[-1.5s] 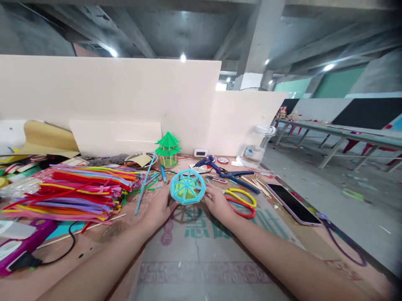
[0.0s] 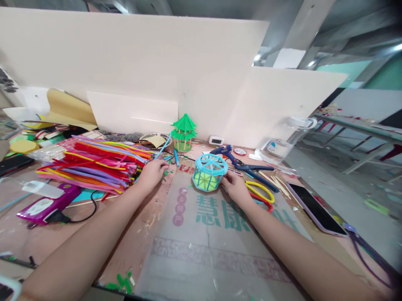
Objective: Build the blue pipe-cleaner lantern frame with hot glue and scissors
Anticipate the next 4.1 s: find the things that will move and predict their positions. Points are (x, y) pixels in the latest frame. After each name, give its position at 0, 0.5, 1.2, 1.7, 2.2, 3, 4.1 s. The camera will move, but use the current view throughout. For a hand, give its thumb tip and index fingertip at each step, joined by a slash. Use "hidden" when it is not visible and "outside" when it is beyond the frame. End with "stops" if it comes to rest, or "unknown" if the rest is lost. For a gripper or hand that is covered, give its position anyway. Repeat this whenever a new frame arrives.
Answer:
blue pipe-cleaner lantern frame: (209, 172) (209, 172) (214, 166) (213, 165) (211, 167) stops
long light-blue pipe cleaner: (160, 152) (160, 152) (160, 152) (160, 152) (155, 165) (158, 157) (159, 160)
left hand: (166, 167)/(169, 168) (167, 179)/(170, 177) (193, 198)/(196, 185) (192, 193)/(192, 177) (157, 175)/(161, 175) (162, 163)/(163, 163) (198, 197)/(201, 197)

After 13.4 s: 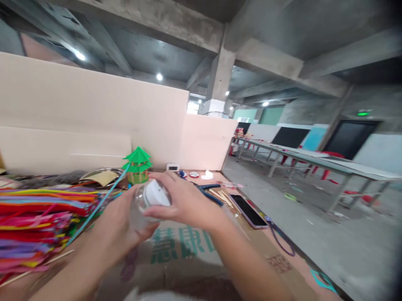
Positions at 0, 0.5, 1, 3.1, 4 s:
blue pipe-cleaner lantern frame: (157, 191) (157, 191) (157, 191) (157, 191) (152, 204)
clear water bottle with white lid: (147, 207) (126, 225) (165, 181) hidden (213, 160)
right hand: (141, 217)/(148, 177) (132, 226)/(135, 180) (162, 189)/(170, 160) unknown

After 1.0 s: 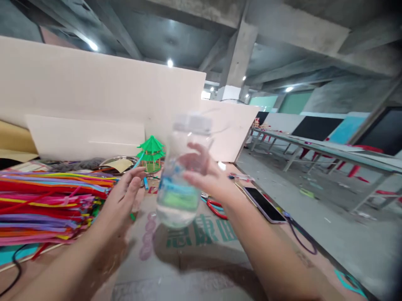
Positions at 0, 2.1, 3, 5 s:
blue pipe-cleaner lantern frame: (179, 191) (179, 191) (172, 195) (180, 196)
clear water bottle with white lid: (184, 171) hidden (230, 152) (230, 152)
left hand: (140, 180)/(147, 172) (150, 202)/(151, 195) (164, 207)/(163, 210) unknown

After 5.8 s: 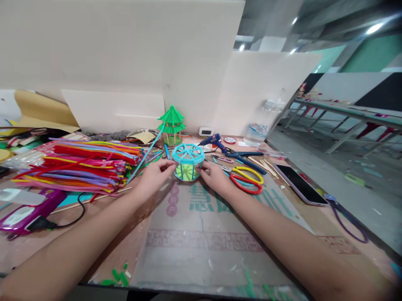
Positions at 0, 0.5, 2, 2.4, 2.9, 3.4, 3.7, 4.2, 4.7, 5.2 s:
right hand: (197, 169)/(195, 171) (196, 170)/(195, 172) (199, 167)/(198, 170) (198, 169)/(197, 170) (195, 170)/(194, 172) (193, 173)/(190, 172) (194, 171)/(192, 172) (195, 171)/(191, 171) (193, 175)/(187, 173) (193, 176)/(187, 174)

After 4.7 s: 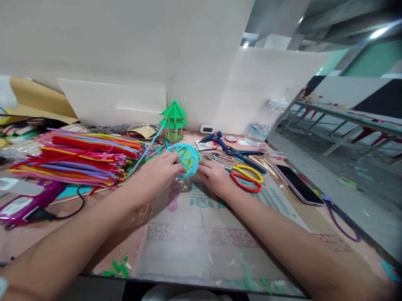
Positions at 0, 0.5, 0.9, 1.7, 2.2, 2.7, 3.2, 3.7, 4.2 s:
blue pipe-cleaner lantern frame: (186, 161) (186, 159) (186, 160) (194, 155) (198, 152) (192, 166) stops
left hand: (178, 172)/(184, 173) (183, 167)/(182, 167) (181, 172)/(184, 169) (181, 163)/(178, 166) (165, 147)/(162, 155) (173, 163)/(174, 166) (174, 162)/(183, 156) (174, 164)/(181, 159) (172, 164)/(180, 161)
right hand: (195, 171)/(188, 169) (194, 172)/(188, 170) (192, 174)/(188, 172) (204, 160)/(202, 163) (205, 159)/(204, 164) (203, 163)/(196, 163) stops

